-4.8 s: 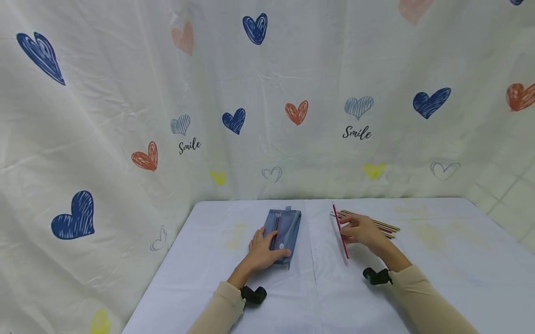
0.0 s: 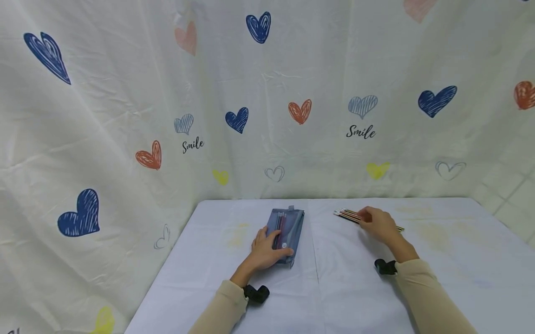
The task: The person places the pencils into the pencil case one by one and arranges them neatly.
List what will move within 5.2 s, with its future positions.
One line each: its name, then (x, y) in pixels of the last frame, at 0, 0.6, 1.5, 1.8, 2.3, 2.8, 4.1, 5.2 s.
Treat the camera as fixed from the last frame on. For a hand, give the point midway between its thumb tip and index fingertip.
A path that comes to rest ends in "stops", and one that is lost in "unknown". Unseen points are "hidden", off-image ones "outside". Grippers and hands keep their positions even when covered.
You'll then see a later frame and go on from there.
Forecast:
dark blue pencil: (362, 225) (364, 225) (361, 234) (360, 234) (357, 232) (348, 230) (327, 235) (309, 241)
right hand: (368, 220) (372, 227) (368, 235) (367, 236) (362, 233) (354, 231) (334, 235) (316, 239)

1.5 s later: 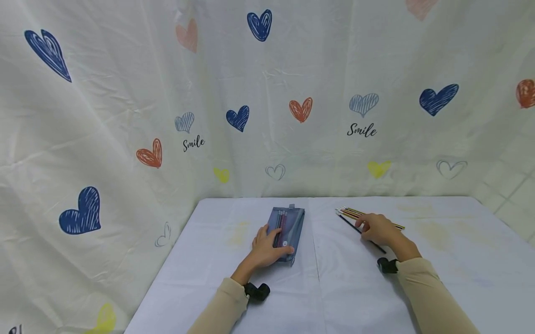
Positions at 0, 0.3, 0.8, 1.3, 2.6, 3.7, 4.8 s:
dark blue pencil: (361, 233) (360, 233) (357, 231) (349, 229) (328, 234) (310, 239) (297, 237)
right hand: (369, 234) (368, 234) (363, 231) (355, 229) (335, 234) (316, 238) (304, 231)

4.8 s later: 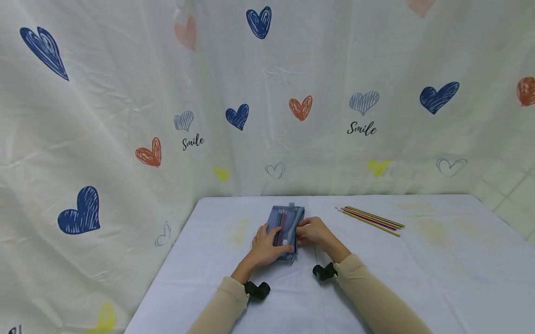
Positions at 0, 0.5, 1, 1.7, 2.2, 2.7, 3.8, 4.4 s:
right hand: (304, 230) (302, 231) (315, 228) (352, 212) (370, 213) (374, 218) (373, 229) (371, 230)

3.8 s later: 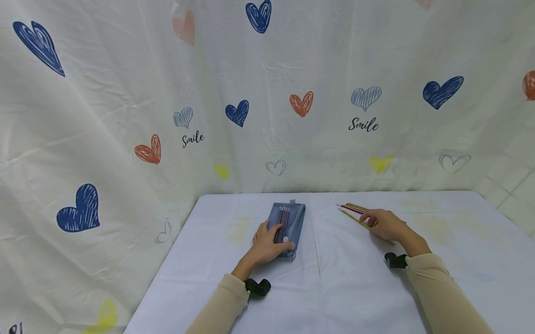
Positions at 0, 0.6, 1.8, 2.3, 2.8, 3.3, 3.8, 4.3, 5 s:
yellow pencil: (365, 226) (364, 227) (356, 218) (346, 223) (336, 225) (324, 232) (314, 237) (304, 236) (298, 232)
right hand: (375, 227) (372, 227) (363, 217) (353, 221) (343, 225) (331, 231) (322, 236) (310, 231) (305, 226)

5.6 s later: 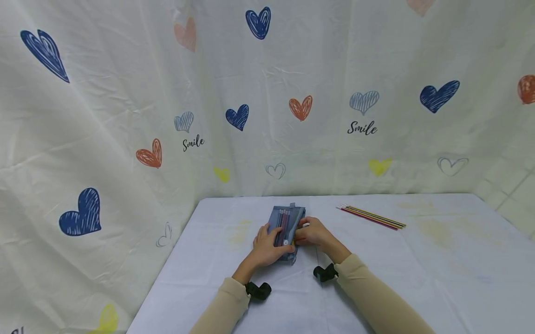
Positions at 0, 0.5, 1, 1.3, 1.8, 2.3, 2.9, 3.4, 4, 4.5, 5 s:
red pencil: (368, 219) (368, 219) (368, 219) (368, 219) (368, 219) (367, 218) (366, 222) (363, 226) (360, 226) (353, 224) (346, 224)
right hand: (303, 231) (317, 227) (347, 213) (362, 209) (379, 213) (378, 217) (371, 224) (369, 227) (365, 225) (358, 221) (352, 222)

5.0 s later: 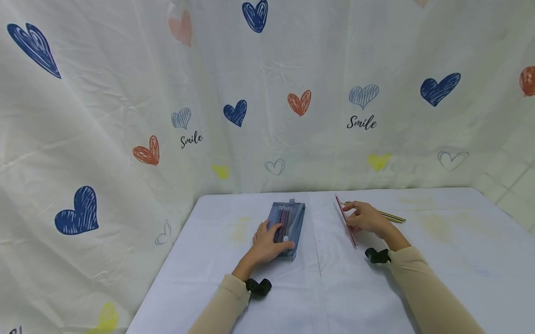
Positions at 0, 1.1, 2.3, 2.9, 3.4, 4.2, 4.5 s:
red pencil: (346, 221) (332, 228) (311, 236) (301, 232) (297, 232) hidden hidden
right hand: (352, 218) (337, 226) (315, 233) (307, 225) (305, 225) (320, 221) (336, 213)

